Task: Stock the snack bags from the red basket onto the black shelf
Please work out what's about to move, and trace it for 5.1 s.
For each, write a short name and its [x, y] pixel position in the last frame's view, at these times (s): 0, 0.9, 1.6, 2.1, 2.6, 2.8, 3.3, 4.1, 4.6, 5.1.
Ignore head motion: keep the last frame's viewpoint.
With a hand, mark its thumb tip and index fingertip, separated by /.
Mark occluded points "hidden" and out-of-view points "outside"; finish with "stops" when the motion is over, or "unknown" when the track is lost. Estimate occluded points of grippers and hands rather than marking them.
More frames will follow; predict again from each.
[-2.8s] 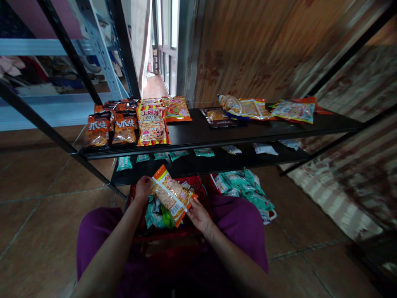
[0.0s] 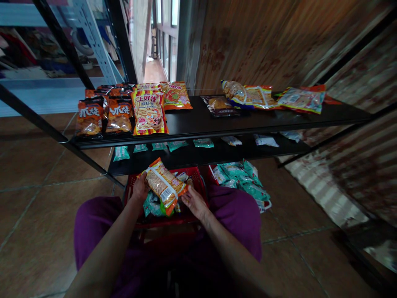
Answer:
orange Mimi snack bag: [164, 185] [162, 188] [179, 186] [176, 186] [172, 187] [172, 188] [167, 191] [170, 188] [176, 181] [175, 185]
right hand: [187, 187]/[187, 188] [173, 207]/[174, 190] [180, 199]/[184, 183] [185, 197]/[183, 194] [182, 195]/[180, 188] [179, 202]/[179, 189] [179, 204]/[177, 193] [182, 199]/[182, 188] [183, 193]/[184, 188] [186, 191]/[183, 188]

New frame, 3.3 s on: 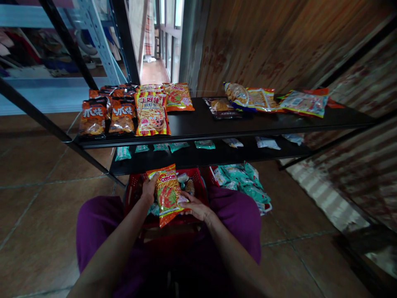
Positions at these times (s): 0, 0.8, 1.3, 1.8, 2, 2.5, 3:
orange Mimi snack bag: [167, 193] [171, 189] [177, 183] [176, 187] [180, 185] [197, 177] [207, 119]
left hand: [159, 175]/[159, 177] [157, 175]/[163, 180] [170, 198]/[168, 198] [173, 201]/[170, 199] [172, 202]/[169, 196] [192, 191]/[190, 181] [196, 136]/[184, 123]
right hand: [180, 206]/[178, 194] [183, 201]/[182, 190] [184, 195]/[184, 190] [186, 193]/[184, 190] [190, 197]/[189, 189] [208, 194]/[202, 179] [211, 130]/[210, 126]

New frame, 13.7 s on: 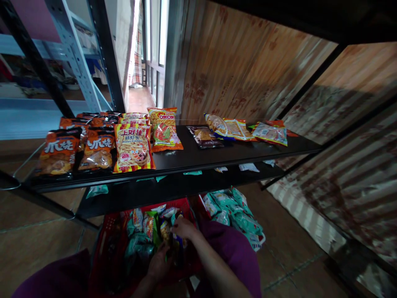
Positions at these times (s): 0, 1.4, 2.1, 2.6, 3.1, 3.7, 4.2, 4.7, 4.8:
clear snack bag with blue ends: [216, 125] [216, 125] [204, 124] [202, 127] [208, 125] [205, 125] [210, 125] stops
dark brown snack bag: [205, 137] [217, 150] [221, 153] [219, 145] [223, 145] [222, 149] stops
left hand: [168, 261]/[171, 248] [215, 158]/[215, 149] [219, 163]/[219, 155] [219, 150]/[217, 144] [228, 152]/[218, 145] [230, 156]/[215, 147] stops
right hand: [170, 230]/[172, 234] [210, 134]/[217, 123] [214, 125]/[214, 123] [215, 133]/[214, 128] [218, 137]/[223, 129] [211, 135]/[210, 127] [221, 132]/[218, 125] [221, 131]/[220, 125] [220, 133]/[221, 125]

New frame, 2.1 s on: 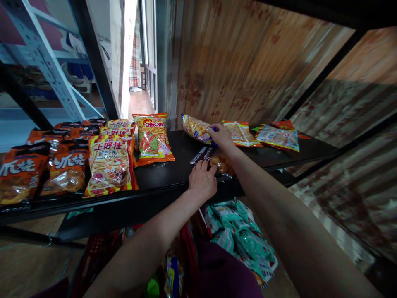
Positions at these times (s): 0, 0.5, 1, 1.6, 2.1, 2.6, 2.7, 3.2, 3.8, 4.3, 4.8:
clear snack bag with blue ends: [198, 129] [197, 133] [204, 130] [200, 130] [206, 130] stops
dark brown snack bag: [218, 164] [217, 154] [222, 153] [221, 159] [221, 160] [221, 159] [222, 159] [224, 156] [224, 156] [225, 154] [226, 151]
left hand: [215, 179]/[216, 168] [216, 161]/[214, 153] [227, 163]/[215, 154] [229, 169]/[211, 157] [232, 170]/[210, 158] [230, 170]/[208, 157] [230, 170]/[209, 157] [231, 168]/[211, 155] [230, 168]/[210, 155] [231, 165]/[212, 153] [231, 160]/[213, 149]
right hand: [210, 131]/[210, 129] [212, 140]/[210, 133] [215, 144]/[221, 134] [207, 142]/[206, 132] [218, 139]/[215, 130] [219, 137]/[217, 130] [217, 140]/[219, 130] [214, 145]/[223, 130] [221, 138]/[222, 133] stops

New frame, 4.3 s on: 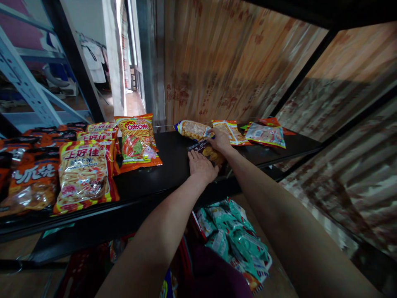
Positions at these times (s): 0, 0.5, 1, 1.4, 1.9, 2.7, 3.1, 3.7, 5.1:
orange Mimi snack bag: [229, 132] [229, 132] [226, 130] [231, 134] [228, 114] [187, 130] [204, 150] [194, 158] [185, 173]
dark brown snack bag: [212, 155] [213, 151] [219, 153] [220, 153] [226, 155] [231, 159] stops
left hand: [220, 165]/[200, 154] [219, 160]/[201, 150] [217, 161]/[206, 150] [216, 164]/[205, 153] [222, 151]/[220, 150] [194, 156]/[192, 142] [188, 158]/[185, 146] [190, 162]/[182, 161] [192, 193]/[178, 167]
right hand: [207, 138]/[208, 133] [206, 137]/[208, 133] [228, 147]/[231, 140] [239, 140]/[238, 138] [258, 112]/[254, 107] [201, 156]/[202, 142] [209, 151]/[197, 153] [201, 170]/[202, 161] [198, 191]/[205, 175]

